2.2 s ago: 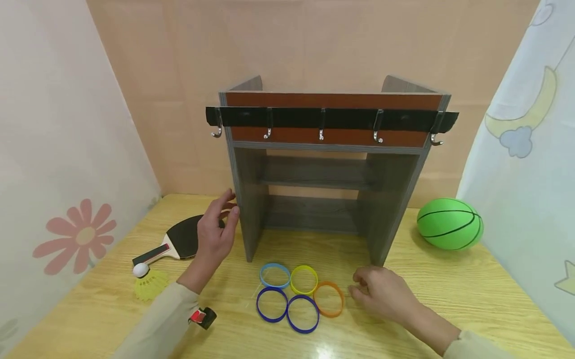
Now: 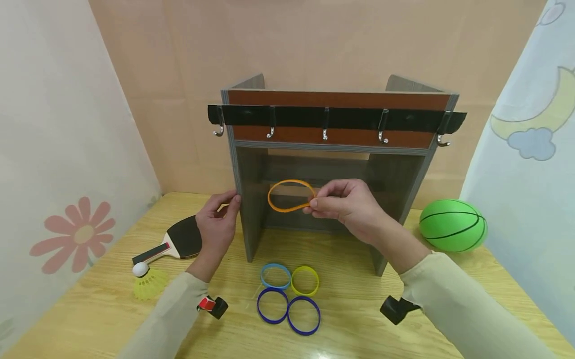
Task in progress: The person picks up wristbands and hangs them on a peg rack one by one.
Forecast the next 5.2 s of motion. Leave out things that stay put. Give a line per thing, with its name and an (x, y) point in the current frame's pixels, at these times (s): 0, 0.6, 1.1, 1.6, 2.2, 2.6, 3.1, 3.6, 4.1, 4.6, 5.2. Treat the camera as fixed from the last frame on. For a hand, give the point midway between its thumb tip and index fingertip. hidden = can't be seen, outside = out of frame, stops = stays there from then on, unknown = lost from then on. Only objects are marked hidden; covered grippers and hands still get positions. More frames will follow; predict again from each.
orange wristband: (291, 196) (245, 154) (228, 142) (227, 149) (222, 152) stops
right hand: (318, 205) (270, 169) (253, 154) (249, 162) (264, 178) (288, 200) (308, 240) (323, 266) (321, 277) stops

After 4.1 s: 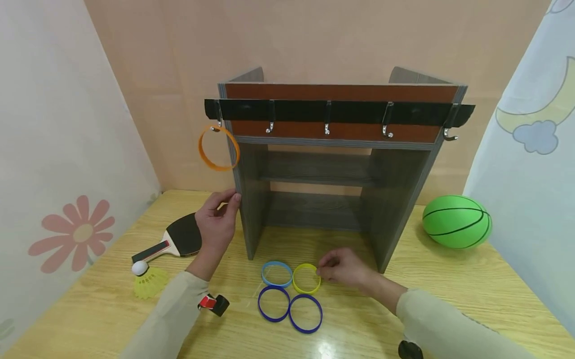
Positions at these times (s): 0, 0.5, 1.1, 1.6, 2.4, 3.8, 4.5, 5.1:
yellow wristband: (306, 278) (306, 278) (308, 279) (311, 278) (323, 272) (310, 188) (279, 155) (277, 148)
right hand: (322, 274) (320, 275) (321, 276) (327, 274) (345, 274) (332, 206) (304, 175) (300, 165)

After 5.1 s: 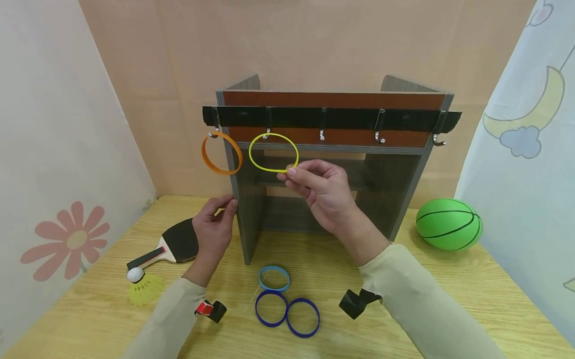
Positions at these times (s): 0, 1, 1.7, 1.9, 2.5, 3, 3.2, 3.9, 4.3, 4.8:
right hand: (296, 170) (296, 193) (304, 246) (309, 267) (320, 301) (319, 310) (318, 310) (314, 312) (315, 312) (327, 309)

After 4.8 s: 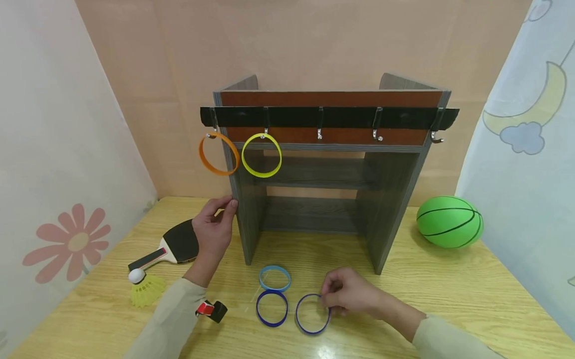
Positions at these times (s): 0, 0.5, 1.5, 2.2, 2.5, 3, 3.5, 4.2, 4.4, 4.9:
dark blue wristband: (313, 313) (318, 309) (325, 255) (328, 216) (327, 199) (320, 173) (319, 149) (313, 153) (313, 155) (317, 157)
right hand: (327, 308) (338, 306) (349, 268) (351, 236) (348, 219) (341, 196) (339, 171) (334, 173) (333, 174) (331, 189)

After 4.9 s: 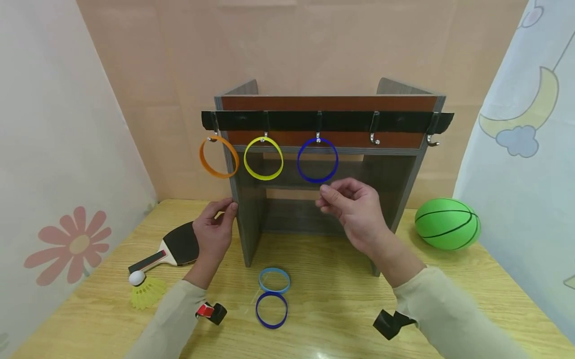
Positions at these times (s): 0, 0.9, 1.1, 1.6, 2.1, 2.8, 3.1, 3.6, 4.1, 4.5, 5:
dark blue wristband: (272, 310) (272, 310) (272, 310) (272, 310) (272, 310) (272, 309) (272, 316) (275, 317) (293, 313) (311, 280) (334, 229)
right hand: (330, 191) (294, 276) (291, 291) (291, 308) (288, 311) (286, 314) (288, 315) (290, 315) (312, 311) (337, 283) (362, 242)

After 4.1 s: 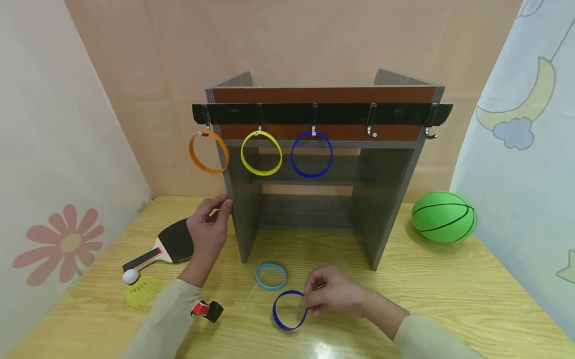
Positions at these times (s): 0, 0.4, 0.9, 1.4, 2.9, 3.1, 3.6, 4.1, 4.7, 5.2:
dark blue wristband: (289, 310) (307, 277) (330, 225) (354, 192) (369, 151) stops
right hand: (309, 307) (334, 279) (359, 237) (382, 207) (388, 174) (384, 176) (360, 207) (317, 254) (298, 276) (289, 274)

